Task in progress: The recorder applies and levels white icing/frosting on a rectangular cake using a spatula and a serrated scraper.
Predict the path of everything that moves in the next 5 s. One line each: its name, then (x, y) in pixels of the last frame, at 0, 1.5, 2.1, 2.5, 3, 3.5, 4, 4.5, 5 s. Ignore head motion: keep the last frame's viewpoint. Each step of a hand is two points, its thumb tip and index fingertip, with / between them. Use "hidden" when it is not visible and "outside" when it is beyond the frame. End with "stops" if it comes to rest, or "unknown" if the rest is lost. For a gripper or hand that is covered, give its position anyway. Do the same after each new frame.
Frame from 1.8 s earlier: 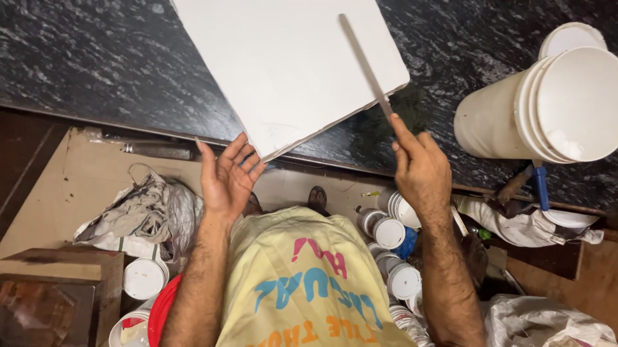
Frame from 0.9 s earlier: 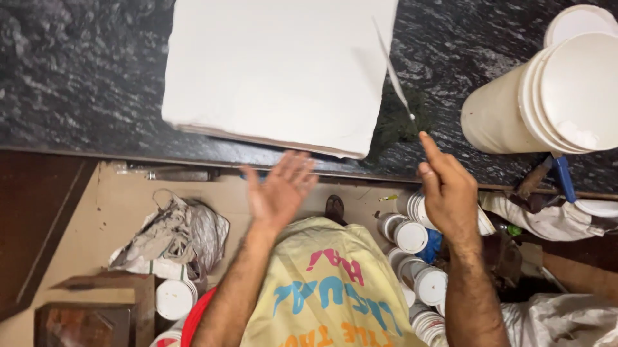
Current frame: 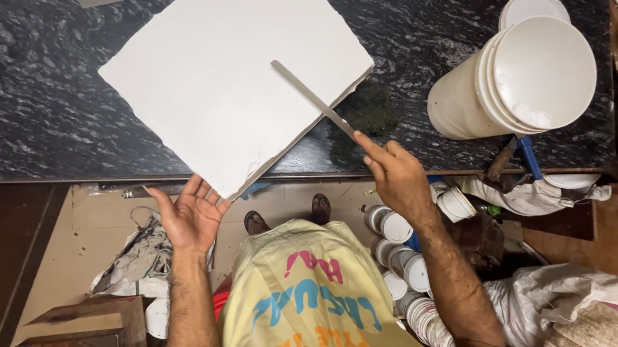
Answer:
white frosted rectangular cake: (237, 77) (259, 74) (252, 69) (256, 75) (238, 60) (233, 63) (238, 77) (271, 80) (256, 80)
long black-handled icing spatula: (333, 116) (357, 117) (379, 125) (301, 163) (415, 123) (500, 164) (446, 214) (434, 135) (374, 60)
left hand: (148, 191)/(209, 166) (219, 192)/(279, 177) (188, 182)/(246, 167) (196, 181)/(251, 164) (194, 186)/(243, 174) (162, 184)/(209, 166) (148, 180)/(191, 169) (192, 145)/(221, 127) (165, 137)/(196, 118)
right hand: (368, 158)/(361, 132) (377, 173)/(374, 144) (392, 175)/(392, 148) (337, 206)/(327, 178) (428, 180)/(433, 151) (474, 212)/(494, 187) (442, 248)/(450, 220) (422, 180)/(422, 171) (393, 135)/(398, 101)

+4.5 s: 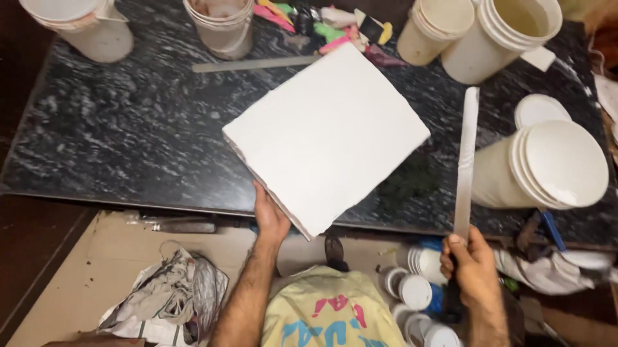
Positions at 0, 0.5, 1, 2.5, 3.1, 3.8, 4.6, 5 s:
white frosted rectangular cake: (326, 138) (313, 137) (308, 139) (310, 133) (311, 132) (319, 130) (305, 130) (310, 126)
long black-handled icing spatula: (464, 198) (422, 133) (408, 134) (414, 134) (392, 139) (301, 178) (419, 153) (380, 159)
left hand: (252, 181)/(275, 170) (233, 171)/(257, 160) (229, 169)/(250, 159) (233, 165)/(255, 155) (231, 165)/(252, 155) (235, 163)/(259, 154) (228, 164)/(247, 153) (230, 159)/(251, 148)
right hand: (454, 236)/(453, 228) (434, 192)/(439, 166) (423, 182)/(423, 159) (423, 190)/(423, 162) (411, 185)/(408, 163) (337, 218)/(325, 195) (430, 197)/(431, 175) (400, 207)/(397, 182)

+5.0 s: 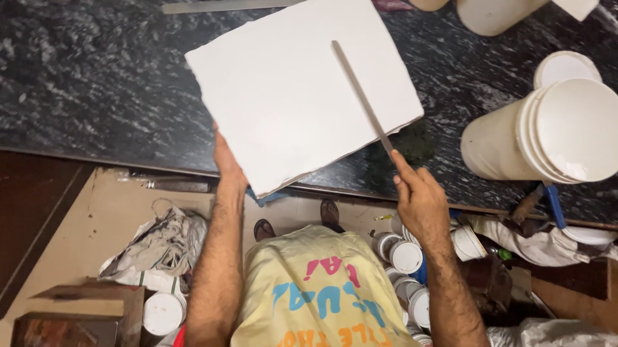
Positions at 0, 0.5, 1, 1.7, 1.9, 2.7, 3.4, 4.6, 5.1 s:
white frosted rectangular cake: (304, 87) (307, 88) (299, 90) (299, 88) (303, 82) (324, 82) (303, 76) stops
long black-handled icing spatula: (377, 125) (282, 174) (417, 138) (348, 158) (314, 169) (462, 144) (411, 137) (451, 99) (425, 96)
left hand: (216, 124)/(239, 112) (215, 123)/(241, 115) (213, 124)/(236, 114) (211, 125)/(236, 113) (216, 125)/(241, 114) (250, 155)/(284, 148) (262, 144)/(289, 134) (221, 129)/(253, 122) (231, 128)/(257, 116)
right hand: (396, 179)/(394, 151) (323, 219)/(310, 192) (422, 192)/(428, 165) (371, 211)/(368, 183) (348, 224)/(339, 194) (454, 205)/(465, 172) (420, 181)/(422, 158) (457, 146)/(462, 121) (437, 141)/(437, 116)

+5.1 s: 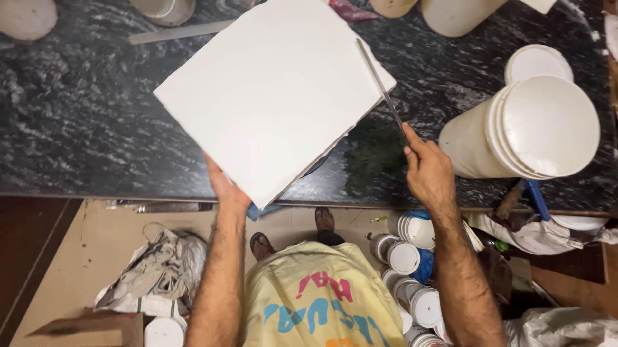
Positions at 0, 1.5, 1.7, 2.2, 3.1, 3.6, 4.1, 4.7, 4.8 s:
white frosted rectangular cake: (275, 93) (274, 87) (272, 85) (276, 98) (269, 90) (261, 90) (256, 100) (241, 93) (265, 99)
long black-handled icing spatula: (391, 106) (362, 127) (312, 152) (341, 153) (388, 141) (301, 195) (513, 168) (498, 216) (490, 221)
left hand: (205, 151)/(232, 136) (204, 152)/(231, 134) (204, 152)/(232, 133) (245, 185)/(279, 170) (231, 158)/(259, 144) (225, 162)/(254, 144) (234, 171)/(261, 156) (176, 183)/(213, 158) (162, 180)/(204, 153)
right hand: (407, 149)/(405, 125) (383, 175)/(378, 148) (346, 197)/(337, 171) (365, 206)/(356, 181) (403, 186)/(402, 161) (337, 233)/(325, 206) (479, 207)/(495, 183) (477, 265)/(496, 240) (482, 275)/(496, 245)

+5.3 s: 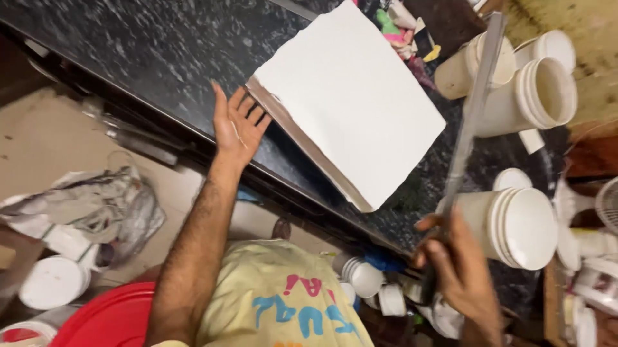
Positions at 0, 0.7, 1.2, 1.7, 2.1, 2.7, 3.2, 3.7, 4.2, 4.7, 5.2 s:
white frosted rectangular cake: (348, 106) (334, 109) (336, 116) (342, 98) (370, 109) (377, 120) (355, 124) (349, 123) (349, 118) (352, 94) (372, 112)
long black-handled icing spatula: (459, 169) (333, 142) (352, 212) (524, 224) (553, 289) (482, 314) (394, 192) (348, 174) (338, 232) (555, 255) (491, 317)
left hand: (211, 90)/(244, 90) (211, 90)/(242, 88) (211, 94)/(238, 89) (281, 149)/(313, 155) (304, 180)/(332, 197) (246, 157)/(272, 153) (218, 112)/(256, 112) (220, 114)/(258, 113) (212, 118)/(247, 112) (287, 166)/(309, 176) (292, 157)/(295, 161)
right hand: (427, 245)/(437, 201) (367, 172)/(346, 150) (389, 247)/(370, 222) (485, 269)/(507, 253) (512, 313)/(539, 304) (467, 343)/(481, 324) (407, 247)/(411, 217) (377, 205)/(360, 181) (381, 265)/(358, 239) (518, 289)/(539, 275) outside/(486, 342)

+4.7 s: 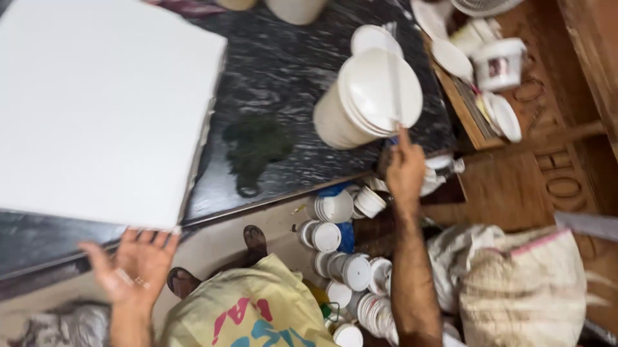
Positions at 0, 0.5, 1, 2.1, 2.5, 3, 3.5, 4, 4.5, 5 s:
white frosted rectangular cake: (92, 111) (134, 110) (127, 118) (151, 122) (133, 154) (125, 158) (139, 133) (127, 108) (122, 134) (154, 140)
long black-handled icing spatula: (398, 101) (391, 189) (407, 108) (324, 167) (153, 195) (211, 192) (250, 223) (395, 115) (378, 181) (275, 163)
left hand: (79, 243)/(149, 211) (51, 244)/(112, 215) (17, 266)/(71, 219) outside/(31, 179) outside/(36, 191) outside/(31, 189) outside/(23, 188) (134, 199)/(193, 176) (49, 251)/(111, 205) outside/(68, 207)
right hand: (393, 151)/(398, 127) (389, 238)/(397, 212) (410, 152)/(414, 129) (361, 206)/(341, 178) (205, 205)/(172, 198) (256, 192)/(222, 195) (304, 225)/(270, 217) (394, 160)/(403, 137) (386, 226)/(391, 202) (311, 214)/(297, 186)

